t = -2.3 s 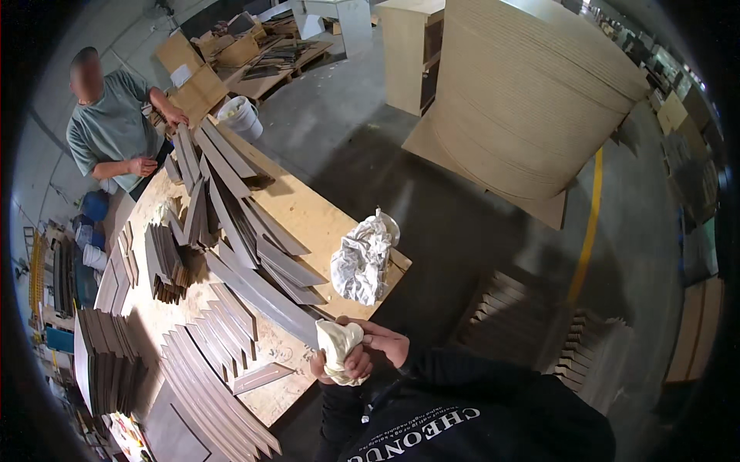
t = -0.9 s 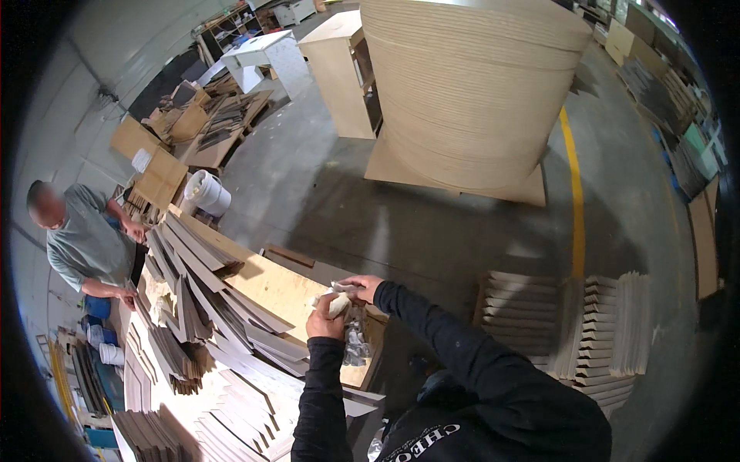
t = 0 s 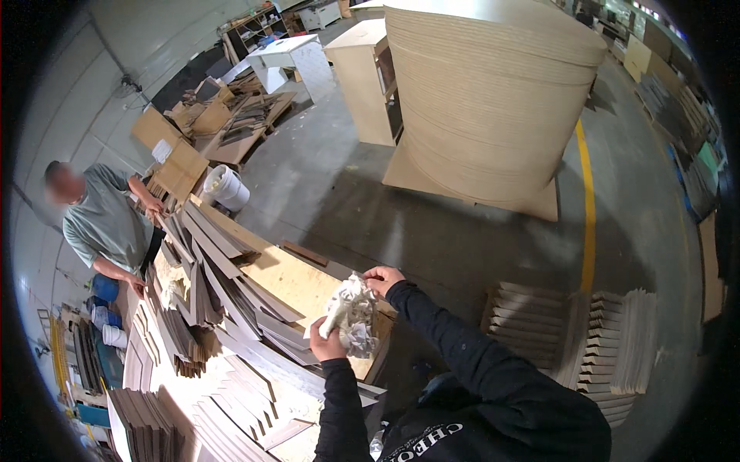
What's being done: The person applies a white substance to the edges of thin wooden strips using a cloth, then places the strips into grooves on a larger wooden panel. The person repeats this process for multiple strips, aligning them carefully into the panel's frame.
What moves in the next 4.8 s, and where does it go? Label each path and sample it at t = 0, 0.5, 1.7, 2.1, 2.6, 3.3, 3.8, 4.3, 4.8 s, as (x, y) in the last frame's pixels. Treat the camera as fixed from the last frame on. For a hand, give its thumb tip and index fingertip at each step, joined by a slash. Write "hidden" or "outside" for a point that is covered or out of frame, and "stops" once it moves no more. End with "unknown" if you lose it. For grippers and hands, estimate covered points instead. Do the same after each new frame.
cream-colored soft glue pouch: (340, 308) (351, 302) (341, 316) (346, 313) (346, 316) (340, 345) (330, 343) stops
left hand: (336, 329)/(327, 319) (355, 318)/(340, 303) (333, 336)/(321, 321) (342, 335)/(333, 322) (357, 348)/(343, 334) (321, 433)/(316, 438) outside outside outside
right hand: (366, 283)/(362, 278) (367, 288)/(358, 281) (372, 287)/(367, 280) (376, 301)/(377, 289) (355, 328)/(357, 319) (352, 341)/(347, 320) outside (298, 434)/(287, 416) (313, 445)/(309, 432)

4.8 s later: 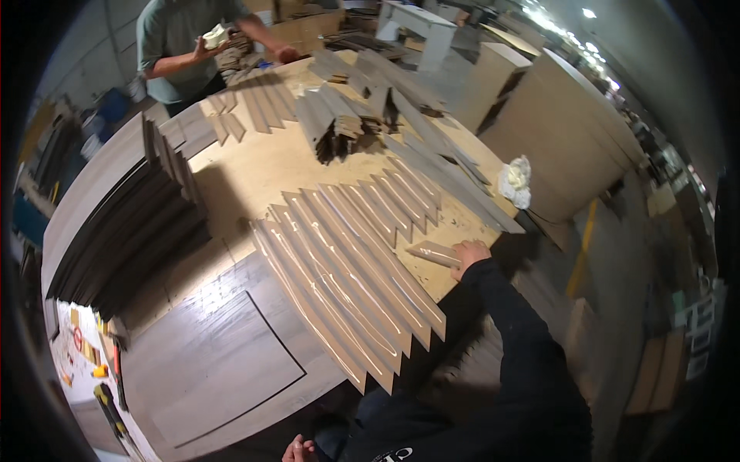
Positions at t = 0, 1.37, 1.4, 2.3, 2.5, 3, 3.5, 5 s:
short mitered wooden strip: (443, 255) (252, 356) (253, 352) (273, 339) (263, 336) stops
long mitered wooden strip: (303, 310) (303, 310) (303, 310) (303, 310) (303, 310) (298, 299) (292, 279) (266, 279)
left hand: (296, 441)/(300, 436) (237, 352)/(250, 343) (239, 345)/(252, 336) (264, 339)/(273, 325) (269, 374)/(267, 347) (289, 401)/(287, 384) (284, 385)/(282, 370) (253, 299)/(282, 291)
right hand: (456, 267)/(456, 251) (282, 351)/(282, 342) (282, 350)/(284, 340) (304, 371)/(306, 361) (355, 398)/(375, 389) (349, 379)/(374, 356) (341, 356)/(356, 344) (324, 396)/(332, 363)

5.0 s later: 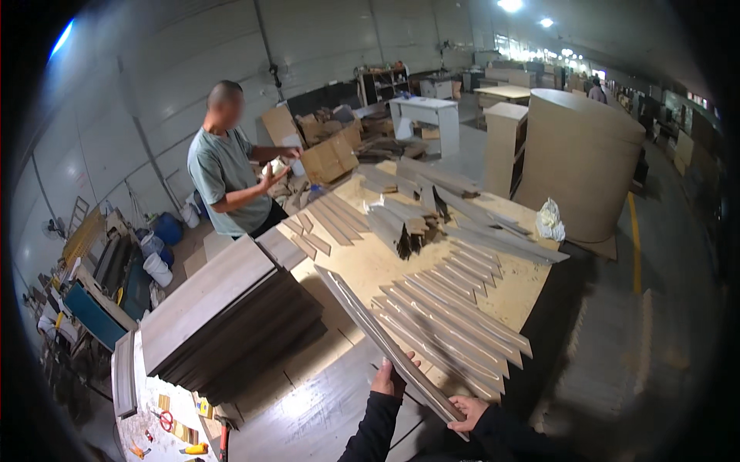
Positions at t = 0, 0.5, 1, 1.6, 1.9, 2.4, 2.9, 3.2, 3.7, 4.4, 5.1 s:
long mitered wooden strip: (387, 346) (379, 293) (375, 294) (385, 308) (380, 312) (372, 330) (351, 325) (352, 320) (331, 323) (374, 286) (399, 275)
left hand: (384, 358)/(402, 351) (357, 336)/(371, 309) (301, 271)/(296, 225) (316, 299)/(324, 257) (331, 330)/(341, 293) (338, 366)/(345, 342) (275, 298)/(272, 251) (302, 330)/(306, 287) (329, 373)/(333, 338) (381, 423)/(394, 404) (376, 409)/(395, 389)
right hand: (446, 427)/(447, 403) (436, 357)/(398, 370) (439, 365)/(409, 388) (441, 368)/(409, 391) (440, 372)/(405, 384) (422, 370)/(389, 384) (419, 373)/(386, 390) (417, 368)/(385, 388) (388, 359)/(364, 377) (406, 318)/(373, 332) (421, 304)/(388, 307)

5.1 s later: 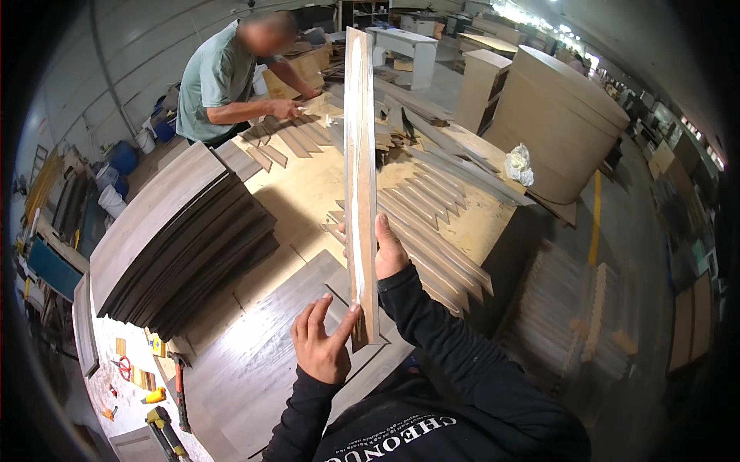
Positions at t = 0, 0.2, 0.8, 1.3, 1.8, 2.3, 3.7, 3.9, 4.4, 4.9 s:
long mitered wooden strip: (361, 185) (370, 187) (385, 182) (390, 195) (382, 219) (263, 297) (267, 323) (267, 325) (268, 324) (274, 327)
left hand: (334, 336)/(355, 311) (335, 350)/(357, 331) (359, 344)/(359, 309) (354, 344)/(353, 325) (343, 334)/(336, 335) (266, 366)/(243, 350) (250, 375)/(236, 347) (269, 357)/(259, 331) (272, 355)/(266, 336) (271, 357)/(264, 338)
right hand: (388, 212)/(349, 215) (392, 208)/(355, 212) (399, 226)/(366, 225) (403, 227)/(376, 222) (404, 229)/(380, 224) (346, 310)/(336, 277) (340, 321)/(346, 299) (340, 320)/(346, 298) (339, 320)/(343, 299) (335, 320)/(340, 298)

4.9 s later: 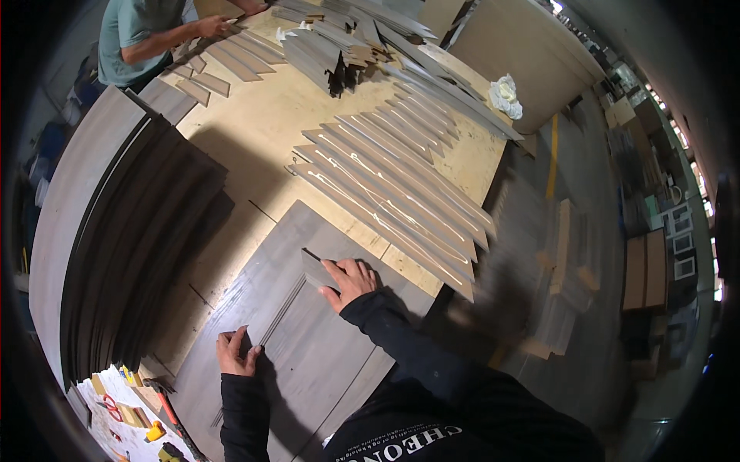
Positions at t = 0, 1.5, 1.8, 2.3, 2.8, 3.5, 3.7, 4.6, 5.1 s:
long mitered wooden strip: (260, 327) (242, 345) stops
long mitered wooden strip: (385, 226) (385, 226) (384, 237) (406, 265) (452, 294) (472, 289) (475, 288) (493, 284) (498, 281)
left hand: (258, 351)/(243, 329) (246, 381)/(243, 382) (319, 386)/(324, 392) (382, 330)/(373, 319) (373, 270)/(362, 241) (401, 284)/(406, 258) (411, 295)/(420, 269) (443, 309)/(452, 275) (445, 301)/(446, 265)
right hand: (327, 290)/(328, 261) (440, 293)/(465, 275) (432, 301)/(451, 276) (454, 327)/(456, 303) (517, 312)/(495, 320) (530, 307)/(510, 311) (534, 304)/(514, 308) (541, 293)/(525, 297) (544, 288)/(526, 293)

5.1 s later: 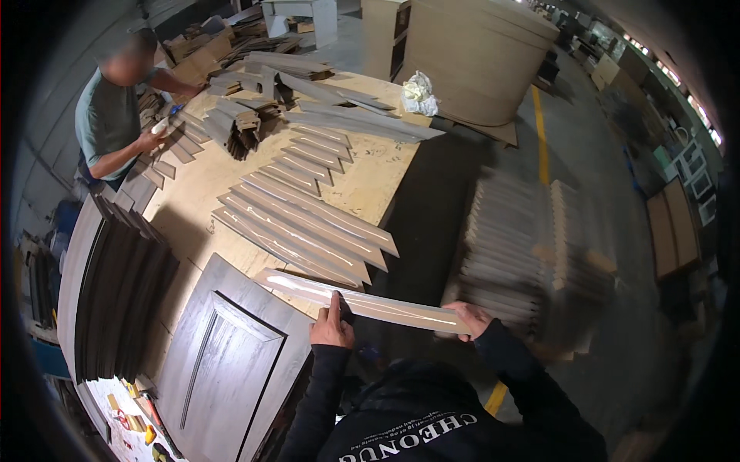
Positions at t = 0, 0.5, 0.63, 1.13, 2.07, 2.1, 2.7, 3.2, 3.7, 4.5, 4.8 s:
long mitered wooden strip: (362, 305) (358, 301) (357, 301) (358, 297) (205, 364) (197, 365) (188, 431) (240, 397) (138, 288) (260, 383) (262, 380)
left hand: (343, 327)/(333, 292) (375, 340)/(360, 307) (381, 343)/(365, 310) (375, 351)/(373, 349) (185, 400)/(169, 399) (174, 401)/(161, 397) (142, 436)/(135, 429) (221, 449)/(203, 433) (176, 419)/(136, 401) (249, 436)/(230, 422) (254, 432)/(234, 417)
right hand: (460, 305)/(444, 312) (448, 298)/(428, 307) (448, 296)/(427, 307) (451, 287)/(429, 302) (329, 353)/(321, 373) (323, 357)/(313, 376) (276, 383)/(278, 412) (287, 348)/(289, 333) (157, 404)/(135, 365) (287, 317)/(293, 304) (292, 320)/(299, 316)

